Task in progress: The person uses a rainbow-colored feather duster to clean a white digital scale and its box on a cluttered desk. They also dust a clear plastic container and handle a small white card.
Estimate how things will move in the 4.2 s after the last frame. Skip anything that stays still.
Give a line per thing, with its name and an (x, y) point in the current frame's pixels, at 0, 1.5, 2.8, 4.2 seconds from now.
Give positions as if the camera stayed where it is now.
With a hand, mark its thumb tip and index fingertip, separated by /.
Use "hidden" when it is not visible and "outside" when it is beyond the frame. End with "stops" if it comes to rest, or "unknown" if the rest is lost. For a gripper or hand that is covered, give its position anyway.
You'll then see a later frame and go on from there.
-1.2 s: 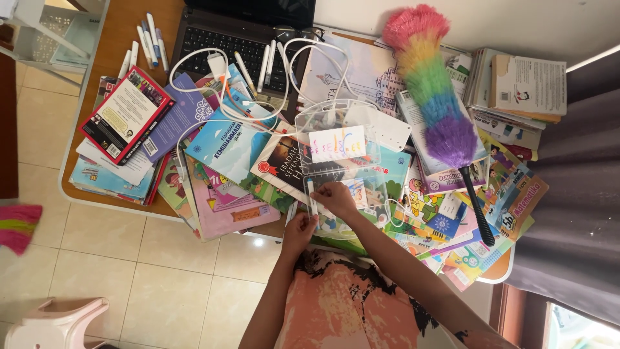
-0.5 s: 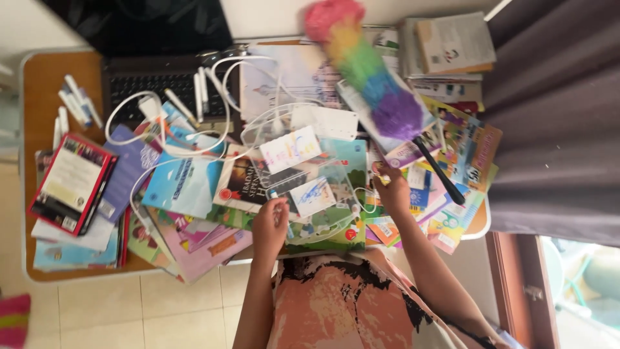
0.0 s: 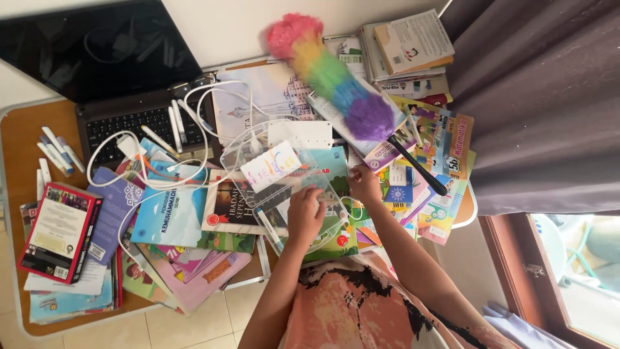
clear plastic marker case: (287, 188) (263, 181) (261, 182) (266, 181)
white marker: (353, 173) (339, 180) (254, 211) (254, 213)
left hand: (325, 203)/(323, 191) (322, 200)/(316, 177) (260, 230)/(254, 225) (261, 230)/(254, 220)
right hand: (347, 179)/(351, 170) (356, 175)/(360, 194) (261, 222)/(262, 212) (261, 215)/(265, 216)

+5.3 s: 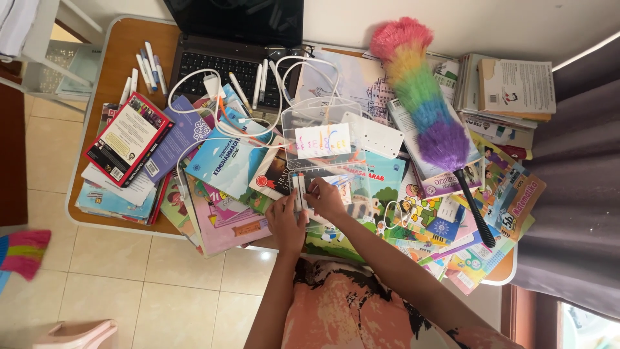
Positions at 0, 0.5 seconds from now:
right hand: (306, 195)/(310, 191) (369, 179)/(369, 174)

